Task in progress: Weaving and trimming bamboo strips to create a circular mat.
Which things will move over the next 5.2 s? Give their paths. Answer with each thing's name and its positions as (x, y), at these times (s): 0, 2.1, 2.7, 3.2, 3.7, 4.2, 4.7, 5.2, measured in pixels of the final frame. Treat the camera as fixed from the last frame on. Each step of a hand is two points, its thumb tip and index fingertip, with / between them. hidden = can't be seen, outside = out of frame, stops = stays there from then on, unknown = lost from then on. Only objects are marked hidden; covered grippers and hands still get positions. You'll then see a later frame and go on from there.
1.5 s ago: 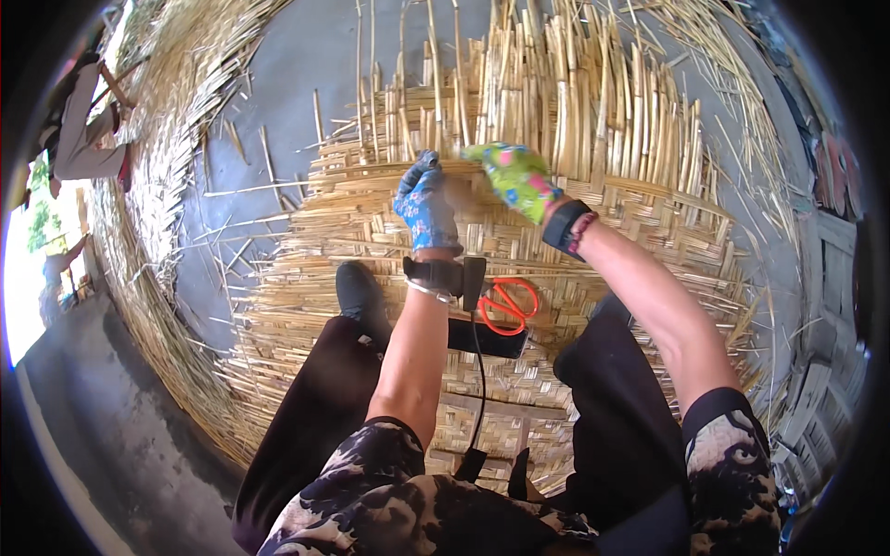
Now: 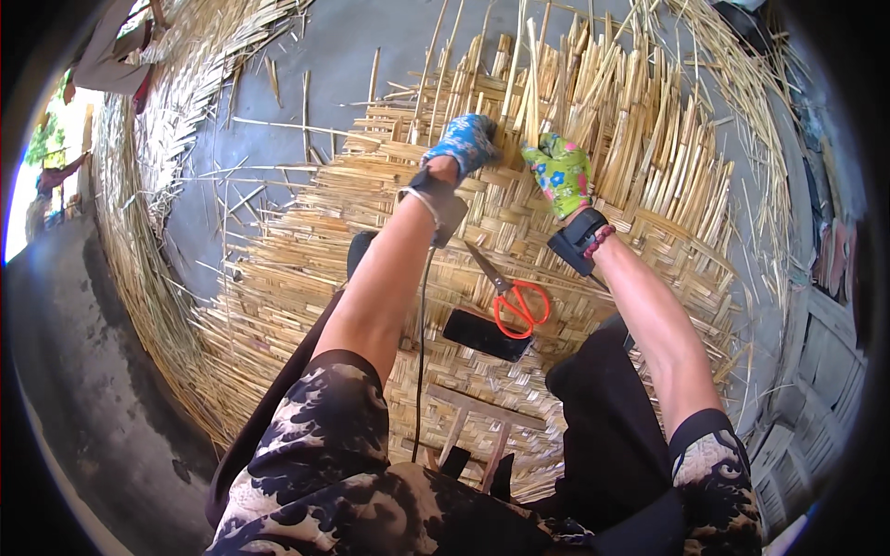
orange-handled scissors: (509, 293) (557, 301) (404, 216) (378, 230) (433, 265) (442, 276) stops
short bamboo strip: hidden hidden (253, 168) (251, 183) (332, 121) (597, 129) (617, 127) (594, 115)
left hand: (502, 157)/(494, 143) (267, 177)/(276, 177) (315, 155)/(324, 158) (307, 167)/(309, 169) (373, 175)/(378, 163) (519, 242)/(523, 237) (506, 248)/(511, 251) (500, 259)/(507, 249)
right hand: (527, 150)/(528, 144) (546, 311)/(538, 278) (401, 218)/(391, 215) (367, 229)/(362, 230) (440, 254)/(448, 266) (553, 199)/(542, 192) (574, 169)/(576, 164) (565, 160)/(569, 157)

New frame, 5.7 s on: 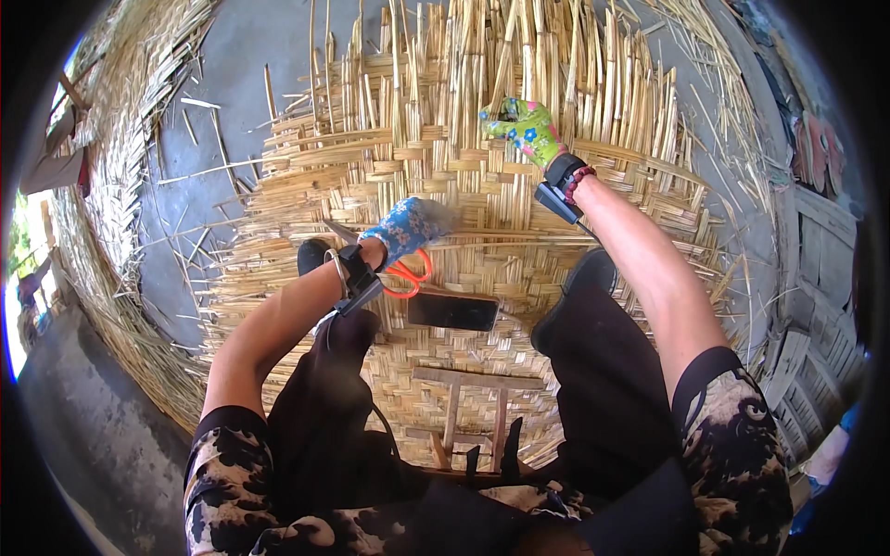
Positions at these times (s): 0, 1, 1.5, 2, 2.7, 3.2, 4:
orange-handled scissors: (391, 265) (391, 265) (391, 265) (391, 265) (391, 263) (398, 286) (664, 261)
long bamboo strip with a bent end: (535, 236) (535, 236) (535, 236) (535, 236) (535, 236) (535, 236) (744, 243)
left hand: (447, 229)/(450, 223) (436, 230)/(441, 222) (432, 231)/(438, 221) (436, 229)/(441, 221) (393, 261)/(400, 244) (393, 295)/(397, 265) (654, 186)/(663, 169)
right hand: (491, 121)/(492, 103) (486, 129)/(489, 121) (486, 107)/(481, 108) (492, 92)/(494, 84) (518, 208)/(509, 202) (475, 280)/(456, 277) (656, 255)/(646, 235)

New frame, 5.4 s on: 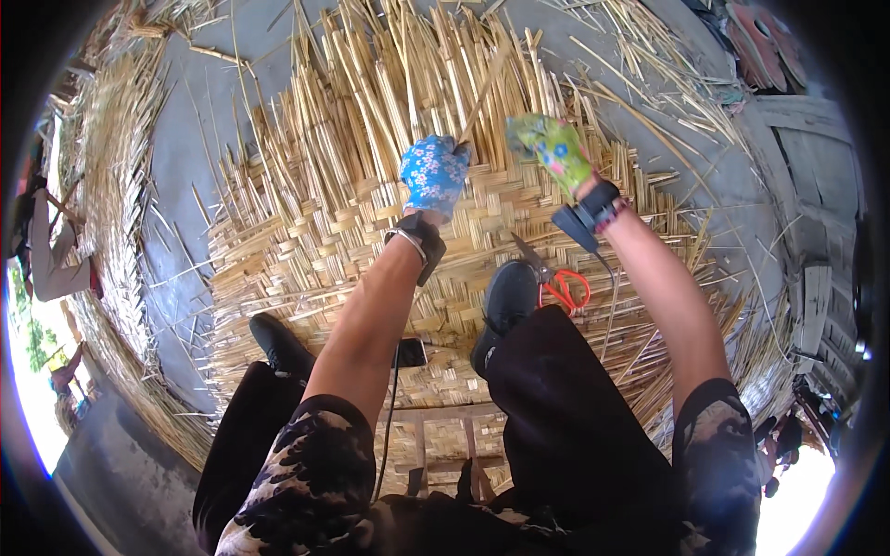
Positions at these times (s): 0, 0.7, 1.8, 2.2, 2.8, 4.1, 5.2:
long bamboo strip with a bent end: (654, 125) (654, 125) (654, 125) (654, 125) (654, 125) (687, 169) (677, 111)
short flat bamboo strip: (480, 100) (457, 108) hidden hidden hidden hidden hidden
left hand: (465, 147)/(452, 154) (462, 142)/(450, 144) (472, 149)/(464, 145) (477, 164)/(472, 159) (541, 153)/(526, 150) (520, 186)/(529, 147) (463, 184)/(450, 185)
right hand: (534, 123)/(515, 121) (490, 136)/(500, 111) (492, 144)/(479, 134) (525, 153)/(522, 147) (592, 147)/(580, 136) (641, 160)/(647, 152) (703, 103)/(715, 82)

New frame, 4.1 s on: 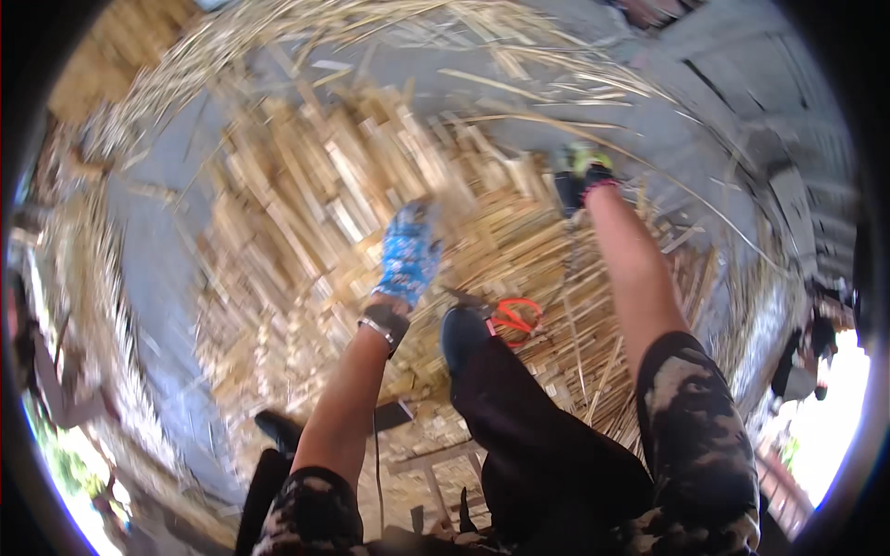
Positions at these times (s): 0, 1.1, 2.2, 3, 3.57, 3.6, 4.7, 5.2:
long bamboo strip with a bent end: (612, 147) (567, 100) (254, 340) (253, 335) (246, 333) stops
left hand: (441, 236)/(436, 197) (389, 253)/(380, 255) (321, 322)/(325, 323) (318, 319)/(317, 327) (333, 319)/(329, 311) (334, 318)/(329, 310) (327, 312)/(328, 304) (335, 314)/(325, 295)
right hand: (564, 157)/(569, 145) (589, 81)/(596, 52) (395, 323)/(398, 314) (395, 325)/(393, 317) (367, 305)/(363, 309) (369, 303)/(365, 309) (372, 303)/(366, 300) (370, 294)/(366, 298)

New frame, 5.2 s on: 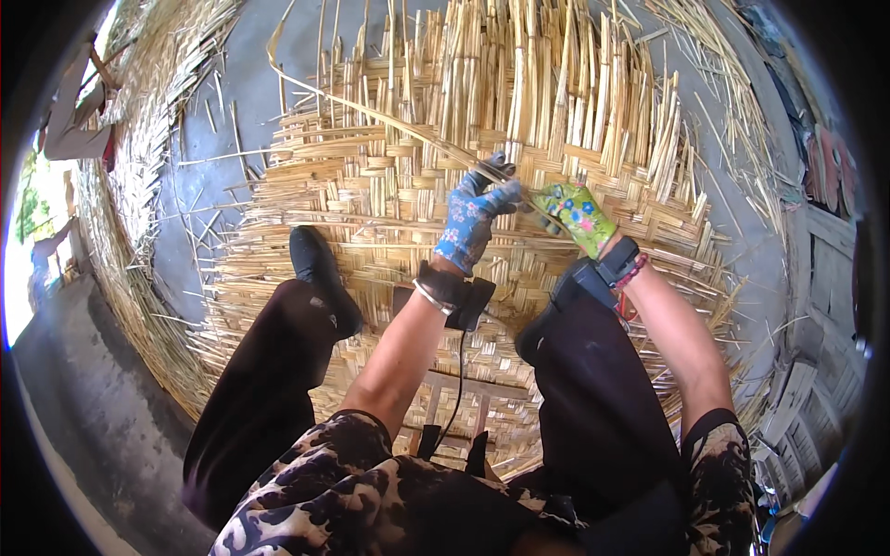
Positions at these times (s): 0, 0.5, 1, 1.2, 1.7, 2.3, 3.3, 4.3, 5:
long bamboo strip with a bent end: (403, 126) (383, 119) (329, 186) (325, 204) (282, 237) (307, 272) (389, 220) (392, 203) (333, 187)
left hand: (513, 185)/(505, 162) (489, 161)/(486, 148) (194, 138)/(181, 126) (172, 216)/(176, 204) (152, 196)/(164, 211) (206, 206)/(201, 203) (477, 222)/(479, 221) (476, 203)/(475, 205) (462, 96)/(464, 97)
right hand: (550, 193)/(534, 194) (564, 221)/(557, 227) (602, 229)/(589, 225) (566, 206)/(558, 200) (607, 201)/(577, 217) (645, 217)/(618, 228) (532, 176)/(510, 207) (531, 195)/(523, 203) (566, 92)/(553, 64)

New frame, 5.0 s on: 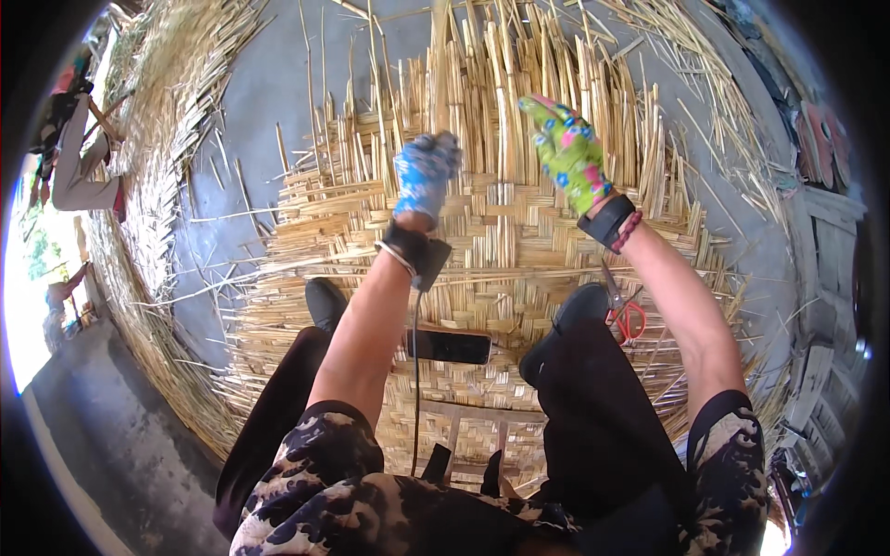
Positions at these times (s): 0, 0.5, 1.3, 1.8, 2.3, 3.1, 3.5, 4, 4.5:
left hand: (442, 144)/(444, 144) (419, 133)/(427, 138) (432, 145)/(435, 146) (425, 152)/(434, 146) (436, 143)/(447, 139) (428, 156)/(437, 146) (427, 145)/(433, 138) (428, 133)/(436, 128) (436, 136)/(446, 134)
right hand: (539, 128)/(523, 101) (442, 130)/(448, 117) (528, 105)/(519, 101) (502, 138)/(522, 110) (533, 132)/(526, 126) (526, 137)/(524, 129) (542, 116)/(537, 124) (539, 115)/(532, 121) (523, 115)/(515, 115)

